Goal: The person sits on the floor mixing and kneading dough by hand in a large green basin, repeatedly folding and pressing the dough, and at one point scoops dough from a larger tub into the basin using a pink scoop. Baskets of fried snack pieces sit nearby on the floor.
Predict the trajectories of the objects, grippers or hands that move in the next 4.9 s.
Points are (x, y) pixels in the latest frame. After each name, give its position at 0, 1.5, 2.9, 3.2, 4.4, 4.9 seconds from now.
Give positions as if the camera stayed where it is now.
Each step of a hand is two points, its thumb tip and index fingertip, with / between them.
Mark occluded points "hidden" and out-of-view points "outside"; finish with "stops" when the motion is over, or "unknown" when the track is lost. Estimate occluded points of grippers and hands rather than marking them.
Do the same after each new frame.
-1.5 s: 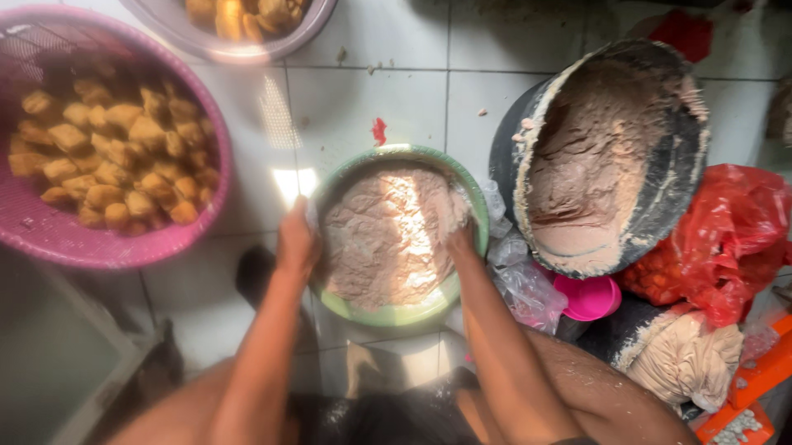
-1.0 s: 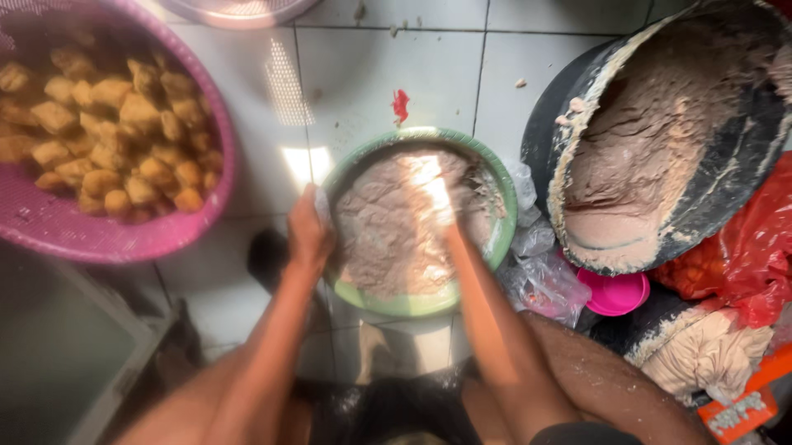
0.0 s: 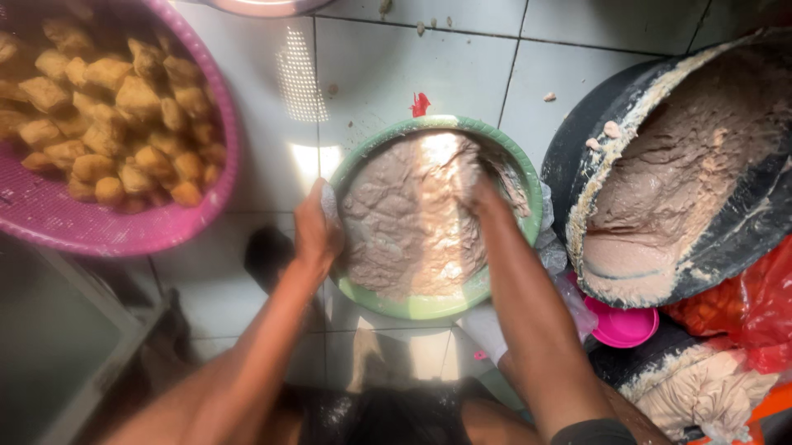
green plastic basin: (433, 219) (434, 219) (426, 210) (419, 210) (427, 211) (418, 197)
pinkish kneaded dough: (421, 216) (435, 204) (419, 203) (418, 200) (427, 209) (415, 193)
left hand: (326, 196)/(334, 185) (332, 159)/(331, 171) (321, 195)/(322, 179) (329, 237)/(315, 226) (316, 197)/(322, 193) (306, 193)/(293, 160)
right hand: (436, 163)/(448, 140) (433, 238)/(430, 217) (415, 196)/(422, 187) (403, 209)/(410, 199) (448, 153)/(448, 152) (409, 206)/(409, 195)

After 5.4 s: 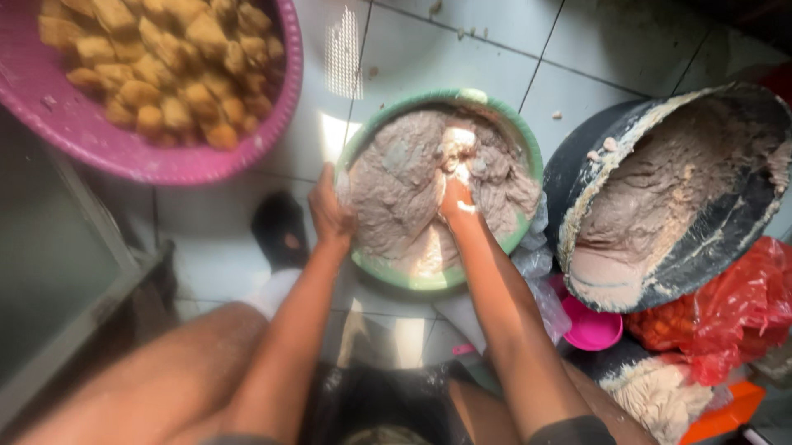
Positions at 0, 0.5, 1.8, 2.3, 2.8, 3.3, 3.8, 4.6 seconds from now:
green plastic basin: (439, 189) (438, 193) (440, 211) (446, 231) (447, 232) (448, 232) (456, 207) (456, 206)
pinkish kneaded dough: (437, 189) (436, 186) (445, 210) (453, 226) (448, 231) (443, 233) (455, 208) (457, 206)
left hand: (353, 172)/(341, 161) (349, 153)/(342, 146) (377, 161)/(358, 168) (396, 178)/(376, 185) (393, 183)/(376, 187) (383, 187)/(369, 192) (369, 184)/(360, 191) (372, 183)/(365, 179)
right hand: (431, 154)/(431, 152) (430, 145)/(417, 150) (418, 196)/(421, 189) (443, 245)/(446, 237) (433, 241)/(438, 234) (440, 235)/(446, 230) (454, 185)/(463, 182) (460, 186)/(463, 176)

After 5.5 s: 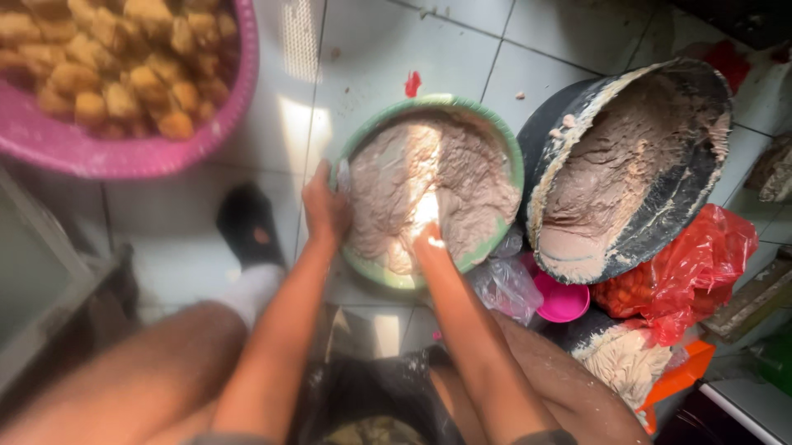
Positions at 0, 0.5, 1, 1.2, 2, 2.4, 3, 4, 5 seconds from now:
green plastic basin: (428, 193) (429, 191) (427, 190) (428, 190) (421, 193) (425, 173) stops
pinkish kneaded dough: (428, 194) (428, 192) (424, 189) (426, 192) (414, 194) (418, 176) (423, 173) (434, 171) (425, 177)
left hand: (339, 168)/(334, 157) (343, 157)/(334, 161) (343, 152)/(329, 148) (342, 156)/(331, 154) (326, 177)/(319, 170) (324, 179)/(321, 183) (328, 164)/(319, 154) (345, 172)/(329, 145) (331, 167)/(323, 145)
right hand: (383, 201)/(390, 195) (423, 210)/(428, 206) (424, 174)/(427, 173) (420, 218)/(421, 217) (413, 213)/(414, 215) (407, 164)/(408, 167) (394, 175)/(394, 176) (441, 166)/(446, 164) (395, 205)/(392, 206)

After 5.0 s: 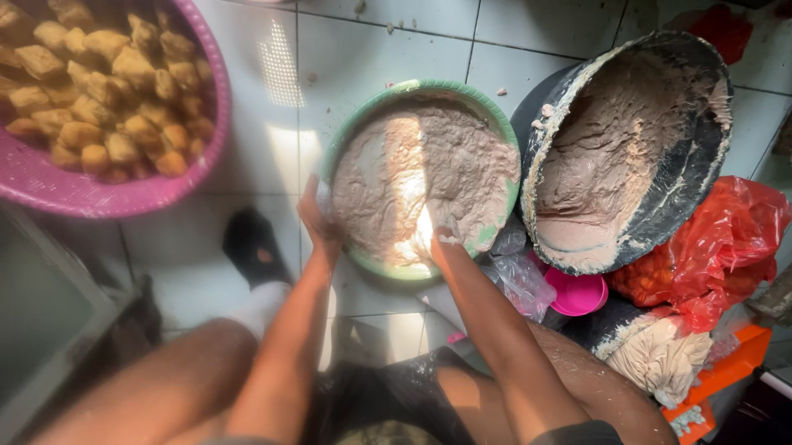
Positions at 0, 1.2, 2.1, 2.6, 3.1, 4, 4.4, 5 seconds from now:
left hand: (325, 185)/(314, 165) (324, 191)/(329, 178) (322, 194)/(325, 181) (314, 193)/(314, 171) (324, 173)/(320, 150) (327, 166)/(331, 153) stops
right hand: (394, 214)/(394, 216) (389, 199)/(388, 201) (354, 186)/(354, 186) (381, 180)/(380, 176) (442, 201)/(439, 184) (432, 172)/(434, 155) (451, 175)/(460, 148) (433, 164)/(439, 148)

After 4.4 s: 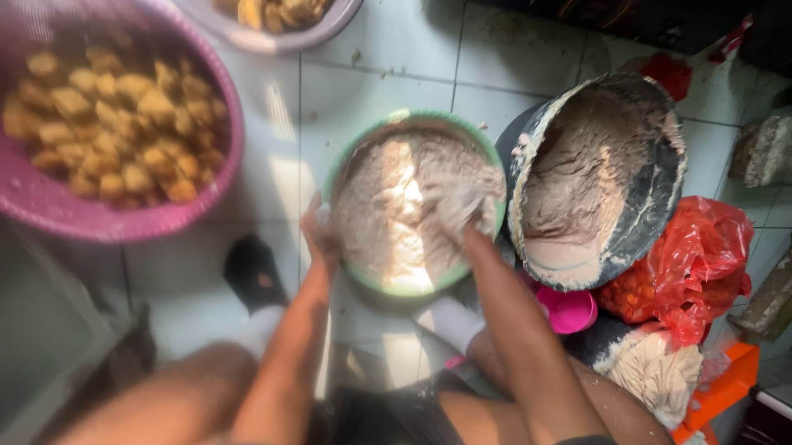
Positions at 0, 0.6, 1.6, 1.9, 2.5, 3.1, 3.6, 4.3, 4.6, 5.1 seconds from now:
right hand: (440, 204)/(447, 180) (423, 193)/(427, 179) (378, 220)/(385, 205) (421, 186)/(433, 171) (376, 208)/(387, 187) (373, 184)/(383, 157) (409, 175)/(427, 149) unknown

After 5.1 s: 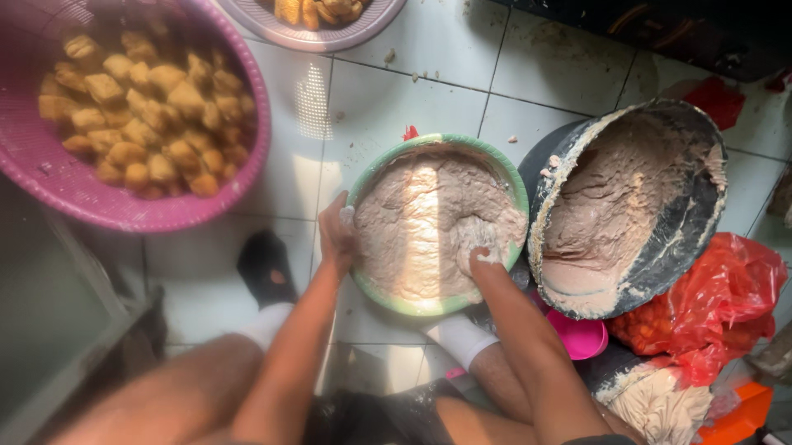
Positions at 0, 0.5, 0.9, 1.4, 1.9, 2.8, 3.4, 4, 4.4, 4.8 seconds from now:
left hand: (352, 191)/(348, 180) (348, 208)/(354, 198) (353, 203)/(356, 193) (353, 199)/(343, 185) (353, 214)/(348, 218) (349, 206)/(350, 208) (349, 203)/(358, 207) (339, 192)/(321, 169) (83, 162)/(72, 128) (162, 156)/(172, 118)

